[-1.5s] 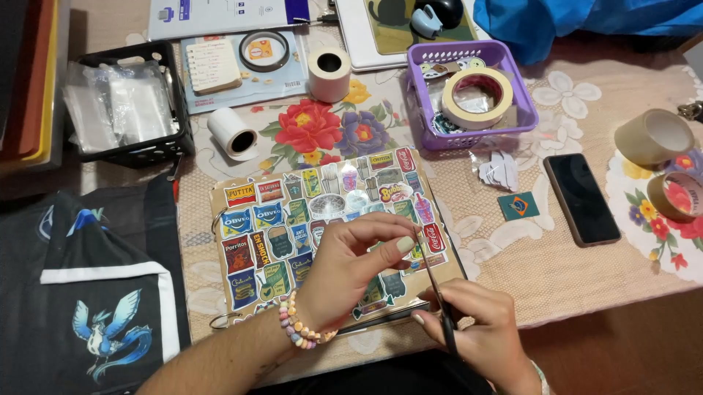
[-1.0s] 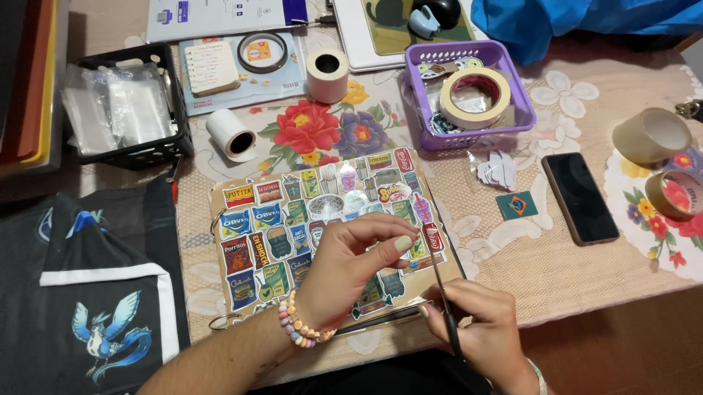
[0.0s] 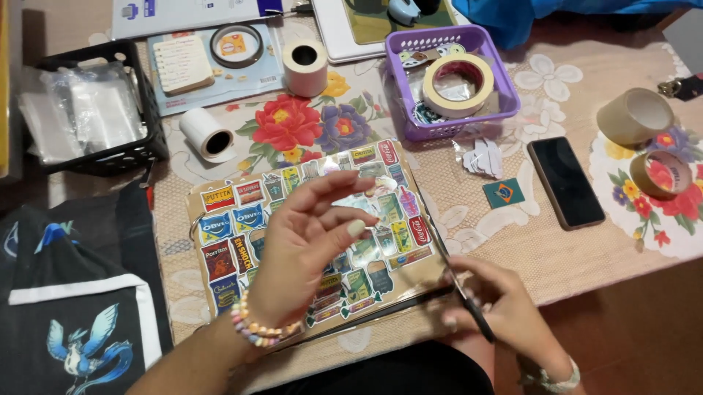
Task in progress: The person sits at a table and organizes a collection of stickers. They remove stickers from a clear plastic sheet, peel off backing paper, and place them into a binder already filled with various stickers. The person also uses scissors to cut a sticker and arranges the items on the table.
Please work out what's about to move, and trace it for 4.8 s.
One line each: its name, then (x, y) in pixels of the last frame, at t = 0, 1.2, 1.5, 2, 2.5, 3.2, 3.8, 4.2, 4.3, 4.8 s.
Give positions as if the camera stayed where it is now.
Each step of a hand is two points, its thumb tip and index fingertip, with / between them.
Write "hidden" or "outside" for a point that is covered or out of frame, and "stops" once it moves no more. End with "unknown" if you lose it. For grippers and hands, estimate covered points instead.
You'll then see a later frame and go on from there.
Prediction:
black-handled scissors: (459, 287) (463, 223) stops
clear plastic bag: (481, 148) (481, 148) (481, 148) (488, 134) (465, 140) (476, 145) (481, 144) (513, 98) (511, 100) (408, 188)
pile of loose stickers: (482, 159) (482, 159) (482, 159) (482, 153) (463, 158) (469, 164) (473, 165) (506, 129) (507, 142) (360, 202)
left hand: (364, 228)/(357, 177) (235, 164)/(216, 105) (231, 163)/(212, 101) (188, 160)/(156, 86) (248, 166)/(208, 86) (252, 164)/(218, 93) (255, 170)/(224, 96) (263, 171)/(228, 97) (273, 171)/(241, 97) (309, 182)/(304, 152)
right hand: (444, 320)/(447, 263) (471, 379)/(471, 333) (483, 163)/(505, 138) (478, 152)/(511, 122) (496, 121)/(528, 99) (520, 115)/(548, 95) (518, 101)/(512, 119) (538, 59)/(527, 81) (535, 71)/(523, 79) (476, 69)/(490, 92)

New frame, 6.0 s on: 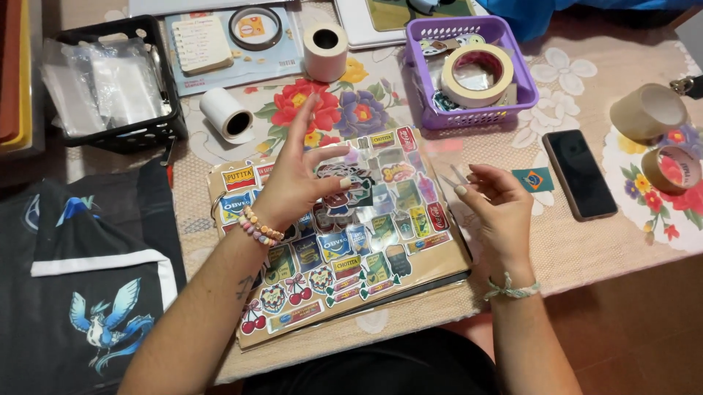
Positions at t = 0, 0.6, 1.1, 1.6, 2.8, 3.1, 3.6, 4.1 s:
clear plastic bag: (395, 192) (390, 192) (371, 206) (371, 214) (391, 200) (374, 212) (376, 213) (392, 200)
pile of loose stickers: (345, 187) (344, 190) (347, 200) (346, 203) (343, 205) (346, 212) (347, 213) (379, 194)
left hand: (349, 184)/(312, 93) (349, 188)/(315, 89) (346, 199)/(320, 88) (344, 198)/(316, 86) (348, 190)/(313, 103) (351, 197)/(323, 109) (353, 197)/(326, 107) (353, 188)/(320, 103)
right hand: (457, 188)/(474, 168) (438, 199)/(444, 172) (424, 199)/(385, 167) (384, 198)/(367, 184) (451, 209)/(437, 199) (409, 243)/(398, 212) (391, 216)/(389, 201) (428, 193)/(419, 196)

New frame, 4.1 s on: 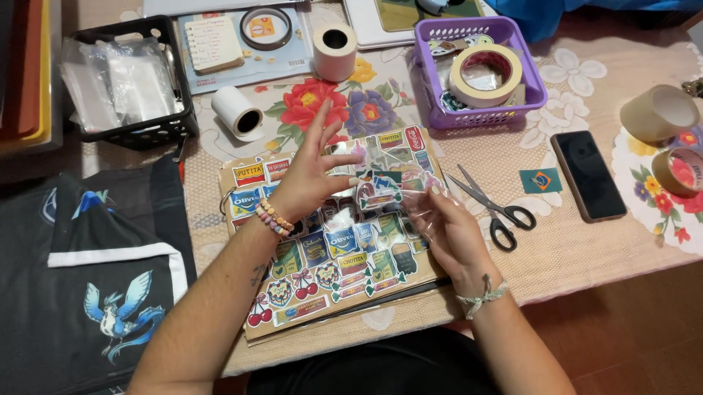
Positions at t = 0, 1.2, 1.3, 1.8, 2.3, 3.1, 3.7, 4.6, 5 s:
clear plastic bag: (398, 197) (418, 159) (421, 154) (431, 138) (444, 132) (404, 107) (311, 114) (327, 109) (327, 109)
pile of loose stickers: (384, 192) (432, 185) (436, 182) (473, 168) (481, 159) (483, 159) (493, 149) stops
cream-white label roll: (334, 52) (334, 52) (334, 52) (334, 52) (334, 52) (334, 52) (330, 51) (347, 94) (347, 94)
left hand: (358, 185)/(327, 100) (396, 144)/(439, 15) (403, 132)/(456, 6) (407, 135)/(408, 27) (430, 103)/outside (378, 88)/outside (263, 114)/(207, 22) (287, 114)/(266, 46) (322, 158)/(319, 110)
right hand: (433, 191)/(424, 195) (456, 182)/(438, 170) (455, 180)/(444, 164) (481, 157)/(472, 152) (499, 154)/(497, 145) (470, 148)/(470, 137) (338, 68)/(335, 67) (386, 118)/(385, 83) (526, 154)/(524, 152)

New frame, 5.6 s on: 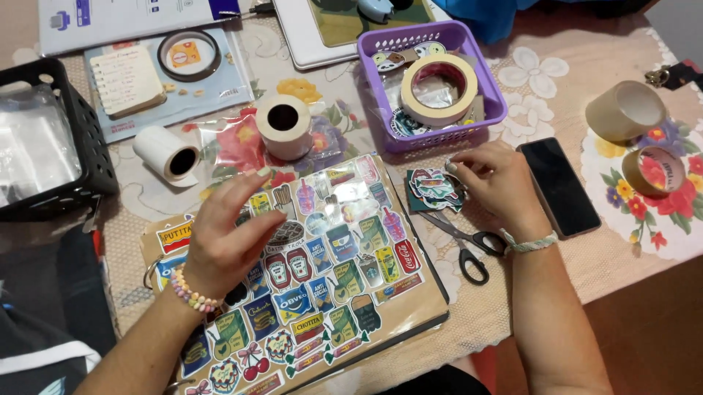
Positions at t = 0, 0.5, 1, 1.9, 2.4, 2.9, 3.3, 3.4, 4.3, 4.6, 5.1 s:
small blue and purple sticker: hidden hidden hidden hidden (413, 207) (340, 276) (333, 264) (330, 260) (388, 292) (394, 310) (392, 309)
left hand: (284, 217)/(284, 210) (297, 224)/(295, 203) (290, 219)/(290, 195) (288, 215)/(289, 190) (298, 231)/(304, 200) (315, 292)/(341, 265) (316, 262)/(333, 259) (313, 259)/(330, 255) (331, 272)/(332, 229) stops
right hand: (454, 163)/(456, 158) (447, 178)/(449, 167) (470, 149)/(468, 145) (461, 190)/(459, 185) (421, 211)/(432, 217) (372, 293)/(368, 291) (355, 283)/(348, 276) (346, 279)/(345, 270) (395, 299)/(396, 295) (402, 313)/(412, 298) (397, 312)/(411, 302)

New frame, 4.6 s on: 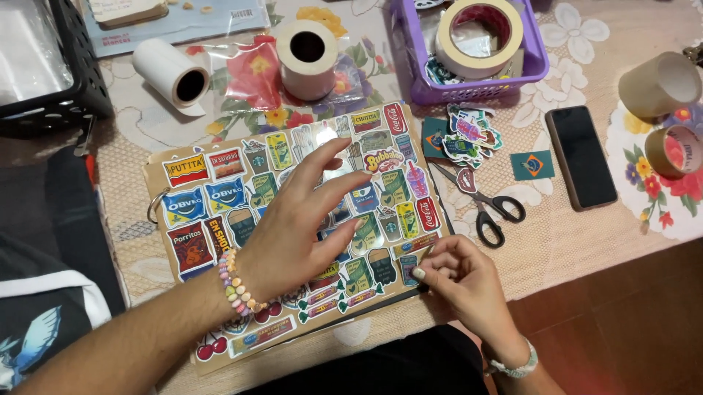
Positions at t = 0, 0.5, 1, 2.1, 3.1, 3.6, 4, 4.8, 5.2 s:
small blue and purple sticker: (409, 269) (406, 268) (404, 271) (391, 259) (405, 246) (413, 273) (408, 271) (403, 262) (403, 266)
left hand: (355, 222)/(367, 178) (355, 223)/(367, 179) (357, 226)/(368, 182) (373, 277)/(383, 253) (374, 258)/(378, 232) (359, 244)/(376, 214) (359, 245)/(375, 213) (347, 228)/(376, 177) (347, 224)/(374, 185)
right hand: (417, 272)/(428, 258) (411, 271)/(426, 262) (410, 273)/(423, 261) (407, 255)/(420, 246) (423, 244)/(427, 232) (416, 260)/(412, 259) (407, 256)/(403, 254) (400, 278)/(410, 268) (401, 283)/(417, 291)

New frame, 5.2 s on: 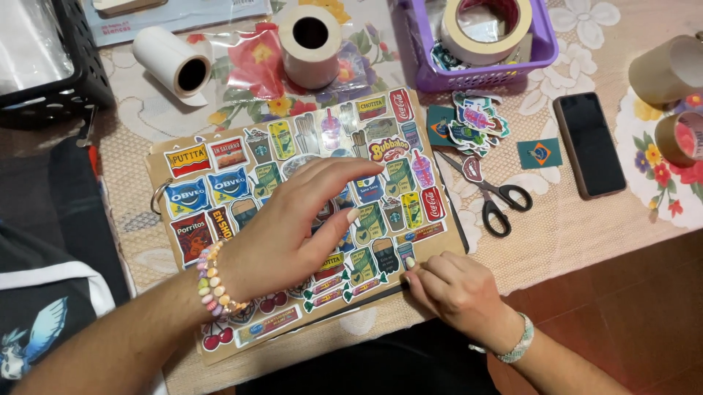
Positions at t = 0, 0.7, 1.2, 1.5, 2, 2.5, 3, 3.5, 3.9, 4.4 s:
candy-shaped sticker with green ends: hidden hidden hidden hidden hidden hidden (507, 150) (506, 174) (508, 172) (512, 171)
small bunch of stickers with a green one on top: hidden hidden hidden hidden hidden hidden hidden hidden (463, 124) (457, 204)
left hand: (350, 213)/(378, 172) (353, 208)/(370, 177) (352, 231)/(375, 150) (366, 260)/(388, 178) (365, 257)/(384, 178) (360, 225)/(378, 203) (357, 222)/(374, 203) (350, 222)/(372, 203) (352, 219)/(370, 202) (359, 219)/(375, 205)
right hand: (405, 274)/(421, 281) (497, 126)/(495, 122) (425, 230)/(416, 220) (412, 248)/(403, 235) (426, 244)/(428, 235) (491, 149)/(485, 128) (517, 148)/(529, 119) (536, 181)/(524, 153) (476, 134)/(467, 116) (472, 233)/(472, 231)

